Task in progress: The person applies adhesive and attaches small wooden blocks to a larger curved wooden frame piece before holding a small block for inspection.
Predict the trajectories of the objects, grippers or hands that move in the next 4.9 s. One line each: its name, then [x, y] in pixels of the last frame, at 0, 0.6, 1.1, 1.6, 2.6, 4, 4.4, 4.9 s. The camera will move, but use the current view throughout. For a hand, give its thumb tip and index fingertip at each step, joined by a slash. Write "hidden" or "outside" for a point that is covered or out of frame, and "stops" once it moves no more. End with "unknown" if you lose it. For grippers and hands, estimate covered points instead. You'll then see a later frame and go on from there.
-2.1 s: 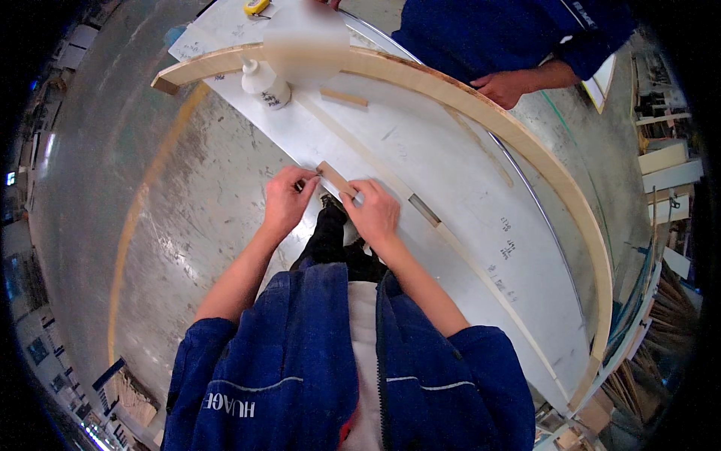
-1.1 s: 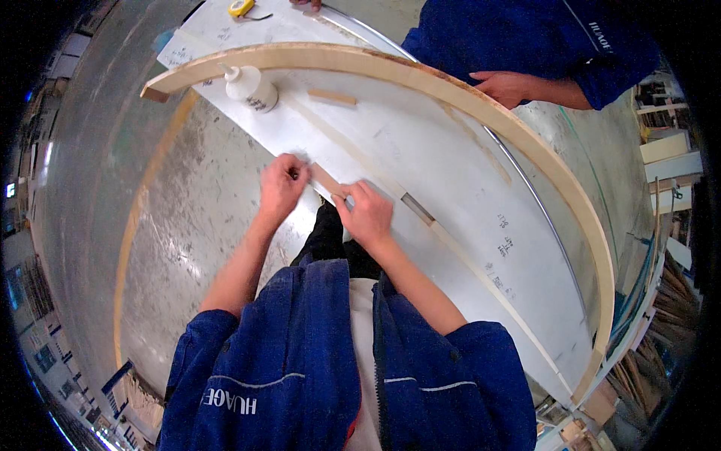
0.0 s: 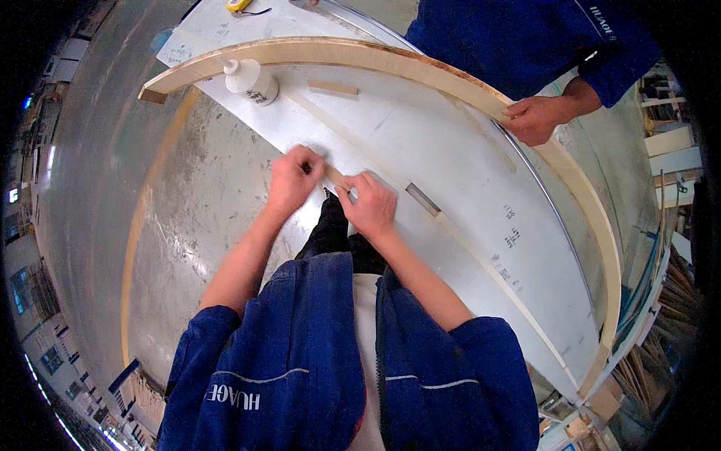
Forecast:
small dark scraper blade: [322, 159] [318, 168] [306, 158] [293, 151] hidden [317, 165] [319, 150] [320, 143]
left hand: [319, 163]/[315, 162] [316, 173]/[311, 173] [306, 162]/[301, 162] [302, 157]/[298, 160] [317, 163]/[315, 162] [315, 172]/[312, 169] [320, 156]/[316, 154] [321, 151]/[316, 151]
right hand: [338, 194]/[347, 188] [338, 191]/[348, 185] [339, 194]/[349, 189] [339, 192]/[347, 185] [342, 192]/[350, 187] [347, 184]/[356, 172] [348, 186]/[354, 178] [348, 187]/[355, 181]

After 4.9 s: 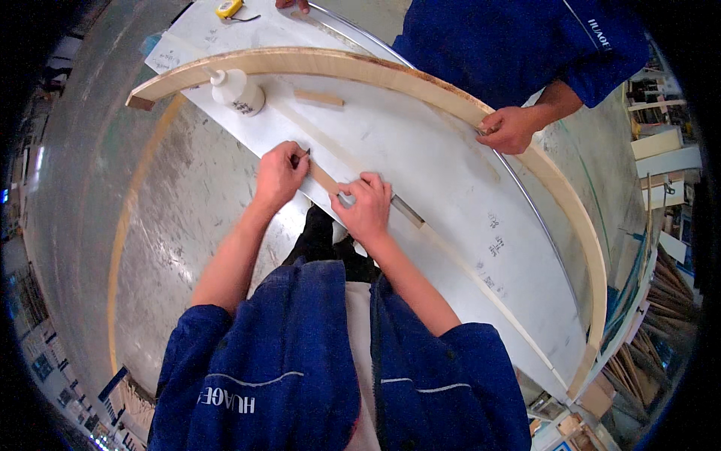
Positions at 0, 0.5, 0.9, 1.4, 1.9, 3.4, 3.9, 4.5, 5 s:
small flat wooden block: [322, 177] [318, 175] [320, 176] [319, 177] [318, 176] [330, 184] [330, 184] [332, 180] [380, 164]
small dark scraper blade: [306, 153] [297, 145] [284, 150] [291, 156] [297, 160] [330, 174] [327, 174] [286, 158] [329, 154]
left hand: [307, 161]/[302, 161] [300, 153]/[295, 154] [291, 157]/[286, 158] [294, 162]/[289, 164] [294, 162]/[288, 164] [325, 181]/[322, 177] [317, 173]/[313, 170] [287, 166]/[282, 169] [325, 160]/[319, 158]
right hand: [334, 198]/[341, 191] [333, 198]/[341, 194] [335, 197]/[342, 192] [334, 200]/[340, 192] [333, 198]/[341, 192] [335, 198]/[342, 193] [337, 198]/[346, 195] [343, 176]/[341, 166] [387, 186]/[394, 175]

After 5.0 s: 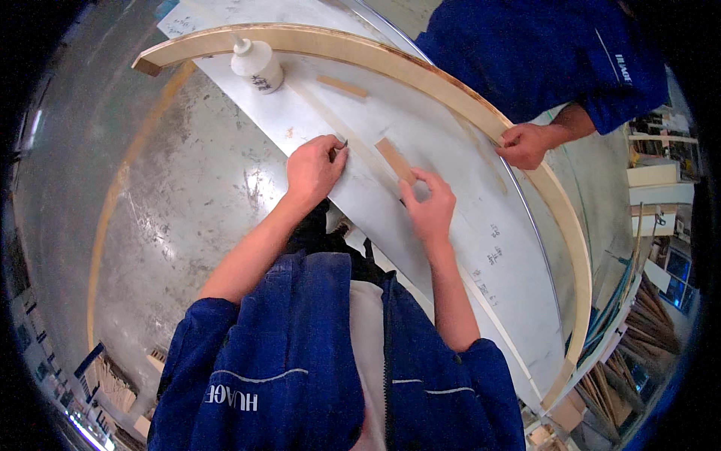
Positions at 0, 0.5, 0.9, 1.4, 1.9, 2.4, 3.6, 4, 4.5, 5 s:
small flat wooden block: [395, 161] [345, 174] [341, 170] [343, 174] [342, 173] [351, 186] [448, 176] [418, 169] [345, 185] [351, 180]
small dark scraper blade: [344, 144] [329, 153] [353, 178] [330, 151] [326, 147] [354, 173] hidden hidden hidden hidden
left hand: [339, 150]/[333, 147] [326, 158]/[323, 154] [345, 176]/[340, 175] [332, 160]/[329, 157] [329, 152]/[325, 150] [343, 170]/[341, 167] [319, 133]/[317, 130] [392, 244]/[396, 238] [348, 186]/[344, 188] [332, 175]/[328, 172]
right hand: [400, 185]/[408, 174] [352, 195]/[363, 185] [352, 194]/[362, 189] [353, 194]/[363, 190] [353, 194]/[363, 189] [354, 195]/[363, 189] [449, 204]/[455, 204] [426, 194]/[430, 189] [359, 206]/[362, 191] [358, 198]/[362, 179]

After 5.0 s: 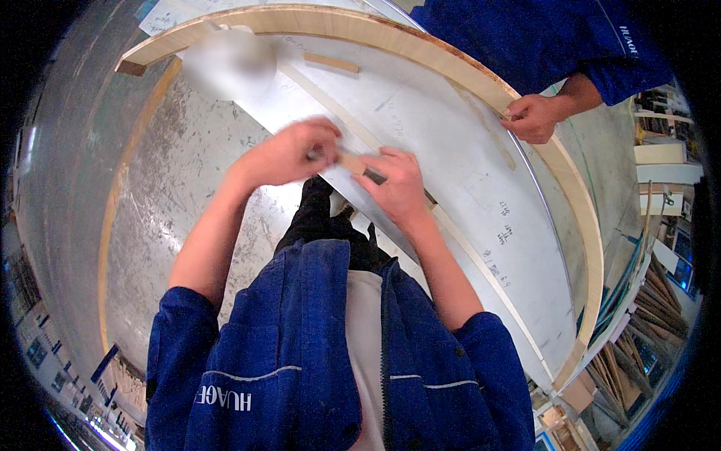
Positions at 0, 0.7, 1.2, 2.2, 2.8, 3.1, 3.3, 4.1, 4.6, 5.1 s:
small flat wooden block: [347, 161] [335, 153] [347, 165] [337, 155] [338, 156] [339, 156] [339, 157] [345, 155] [347, 161] [331, 145]
small dark scraper blade: hidden [349, 163] [347, 153] [302, 129] [342, 160] [327, 137] [323, 137] [281, 112] [312, 115] [323, 146]
left hand: [325, 158]/[321, 155] [341, 161]/[337, 158] [339, 154]/[335, 151] [303, 137]/[299, 138] [337, 157]/[331, 153] [322, 143]/[316, 143] [320, 138]/[314, 137] [285, 121]/[279, 122] [311, 120]/[304, 120] [319, 150]/[317, 145]
right hand: [356, 180]/[359, 160] [349, 178]/[358, 169] [348, 178]/[359, 168] [348, 176]/[358, 170] [349, 177]/[357, 172] [348, 176]/[357, 169] [350, 175]/[358, 169] [351, 176]/[364, 173] [353, 148]/[341, 137] [344, 169]/[353, 157]

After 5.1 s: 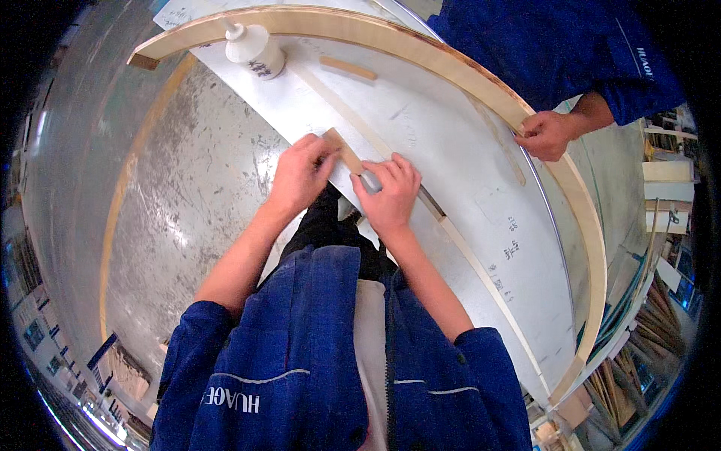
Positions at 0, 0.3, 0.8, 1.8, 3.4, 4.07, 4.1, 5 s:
small flat wooden block: [344, 151] [341, 154] [341, 154] [496, 225] [54, 233] [106, 125] [108, 121] [135, 79]
small dark scraper blade: [336, 152] [317, 129] [299, 109] hidden hidden hidden hidden hidden
left hand: [332, 156]/[330, 151] [318, 134]/[315, 132] [308, 118]/[304, 118] [490, 245]/[522, 166] [43, 239]/[41, 201] [96, 132]/[99, 127] [97, 127]/[99, 124] [121, 84]/[134, 74]
right hand: [356, 177]/[365, 164] [357, 177]/[365, 168] [356, 176]/[364, 170] [491, 258]/[515, 230] [61, 229]/[62, 226] [102, 127]/[110, 129] [104, 124]/[112, 126] [143, 84]/[142, 95]

